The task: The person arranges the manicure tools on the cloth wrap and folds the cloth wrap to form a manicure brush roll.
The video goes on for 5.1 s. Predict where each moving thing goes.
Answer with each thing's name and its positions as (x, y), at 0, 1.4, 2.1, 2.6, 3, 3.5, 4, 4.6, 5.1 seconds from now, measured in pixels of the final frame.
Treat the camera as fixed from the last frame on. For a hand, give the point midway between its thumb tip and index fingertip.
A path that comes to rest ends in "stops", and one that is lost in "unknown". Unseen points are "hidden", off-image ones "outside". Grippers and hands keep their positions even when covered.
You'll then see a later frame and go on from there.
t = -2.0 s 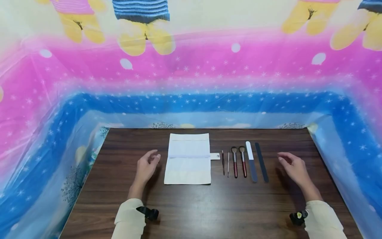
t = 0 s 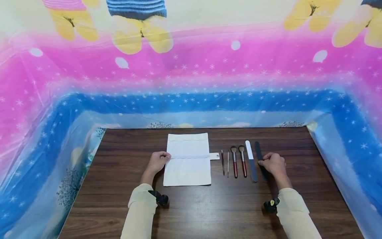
black nail file: (261, 161) (251, 144) (230, 138) (220, 137) (214, 136) (201, 132) (192, 132) (190, 137) (186, 142)
right hand: (255, 159) (246, 141) (227, 136) (216, 135) (211, 134) (198, 131) (190, 132) (188, 137) (184, 142)

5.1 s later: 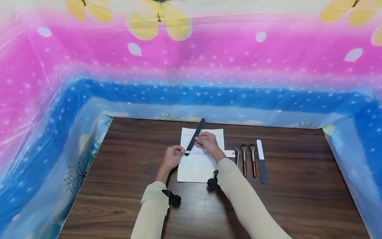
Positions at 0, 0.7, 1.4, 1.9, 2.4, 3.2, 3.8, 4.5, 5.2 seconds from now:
black nail file: (195, 137) (190, 148) (190, 149) (189, 150) (189, 152) (189, 154) (191, 149) stops
left hand: (181, 149) (182, 150) (182, 150) (182, 150) (182, 150) (182, 150) (189, 149) (192, 152) (192, 152)
right hand: (193, 137) (188, 146) (190, 134) (188, 137) (187, 143) (187, 145) (195, 134) (228, 132) (260, 141)

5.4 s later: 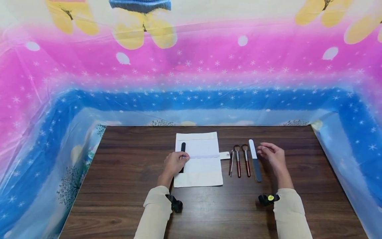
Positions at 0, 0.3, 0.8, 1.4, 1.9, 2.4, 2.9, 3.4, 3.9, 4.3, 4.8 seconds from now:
white and grey nail buffer: (255, 159) (255, 159) (256, 160) (257, 159) (258, 157) (256, 153) (252, 151) (246, 146) (236, 143) (227, 138) (211, 136)
right hand: (254, 144) (251, 149) (248, 152) (249, 151) (251, 149) (250, 144) (246, 142) (240, 139) (231, 134) (222, 131) (208, 130)

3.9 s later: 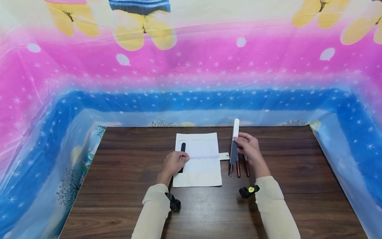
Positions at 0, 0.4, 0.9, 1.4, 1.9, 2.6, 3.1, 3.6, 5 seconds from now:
white and grey nail buffer: (235, 141) (226, 137) (211, 136) (202, 136) (202, 138) (201, 139) (200, 139) (199, 139) (192, 151)
right hand: (230, 135) (222, 131) (207, 131) (200, 132) (201, 135) (200, 137) (198, 137) (197, 136) (191, 148)

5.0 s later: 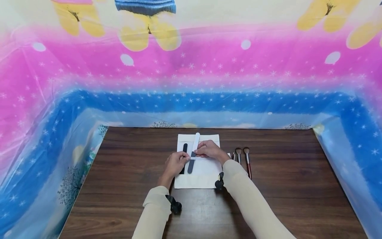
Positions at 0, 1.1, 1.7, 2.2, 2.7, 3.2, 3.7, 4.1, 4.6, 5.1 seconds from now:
white and grey nail buffer: (194, 153) (192, 152) (192, 153) (192, 155) (192, 157) (192, 159) (192, 160) (193, 163) stops
left hand: (186, 155) (186, 156) (186, 156) (186, 156) (186, 156) (186, 156) (186, 156) (188, 156) (195, 157) (195, 158)
right hand: (192, 149) (190, 136) (190, 135) (191, 137) (190, 142) (190, 144) (190, 144) (192, 141) (203, 133) (228, 134)

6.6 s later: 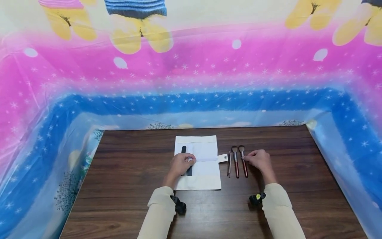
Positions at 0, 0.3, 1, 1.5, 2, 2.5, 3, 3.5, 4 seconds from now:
makeup brush with red handle: (244, 161) (244, 162) (246, 161) (245, 158) (242, 151) (236, 146) (227, 144) (215, 143) (204, 144)
right hand: (239, 157) (238, 158) (239, 156) (238, 153) (236, 146) (229, 141) (221, 139) (210, 138) (200, 140)

